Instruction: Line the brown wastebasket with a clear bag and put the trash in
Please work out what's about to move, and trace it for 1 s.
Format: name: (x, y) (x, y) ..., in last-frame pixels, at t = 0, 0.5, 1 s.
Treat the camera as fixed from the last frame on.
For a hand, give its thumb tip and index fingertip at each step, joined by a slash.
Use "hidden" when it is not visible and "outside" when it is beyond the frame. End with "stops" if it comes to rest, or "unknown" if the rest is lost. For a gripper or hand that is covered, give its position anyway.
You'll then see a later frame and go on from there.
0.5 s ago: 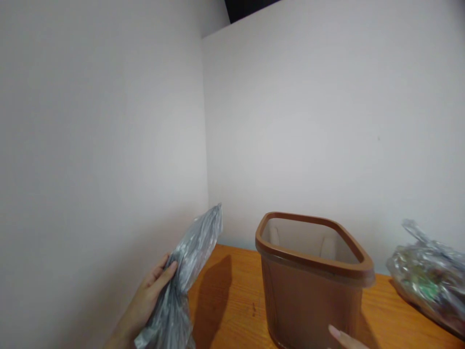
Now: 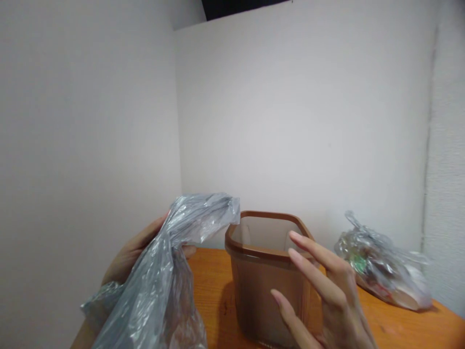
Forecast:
clear grey bin liner bag: (163, 271) (223, 221) (244, 214)
left hand: (180, 219)/(176, 243) (199, 198)/(215, 197) (210, 194)/(210, 198)
right hand: (289, 285)/(293, 252) (265, 219)/(261, 222) (264, 203)/(261, 197)

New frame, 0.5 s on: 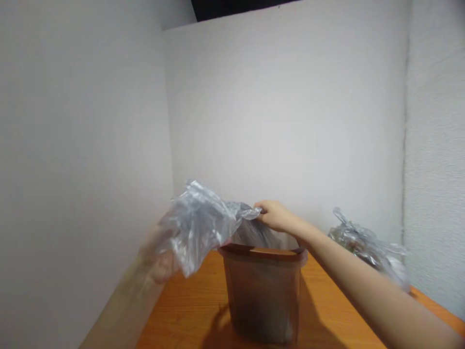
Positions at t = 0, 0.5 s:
clear grey bin liner bag: (214, 223) (235, 215)
left hand: (189, 201)/(206, 199) (202, 196)/(202, 200)
right hand: (257, 219)/(253, 222) (255, 204)/(252, 198)

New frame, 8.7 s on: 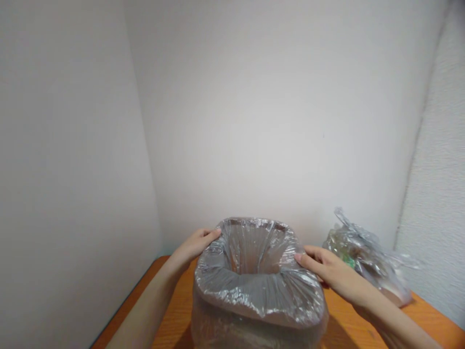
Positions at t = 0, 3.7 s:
brown plastic wastebasket: (259, 296) (249, 294)
clear grey bin liner bag: (258, 271) (245, 283)
left hand: (224, 229)/(223, 245) (200, 277)/(206, 282)
right hand: (290, 259)/(300, 270) (227, 298)/(230, 302)

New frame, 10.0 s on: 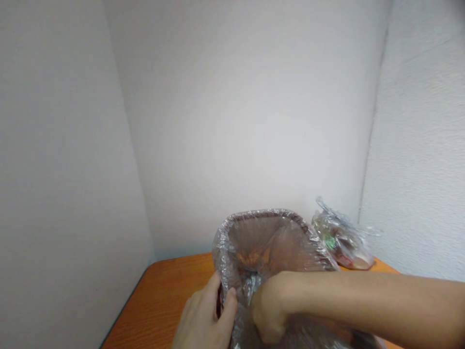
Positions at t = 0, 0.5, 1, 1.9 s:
brown plastic wastebasket: (275, 276) (274, 275) (273, 272) (261, 259)
clear grey bin liner bag: (269, 269) (268, 271) (267, 267) (259, 250)
left hand: (233, 287)/(235, 290) (233, 282)/(235, 284) (229, 281)/(231, 275) (227, 231)/(223, 244)

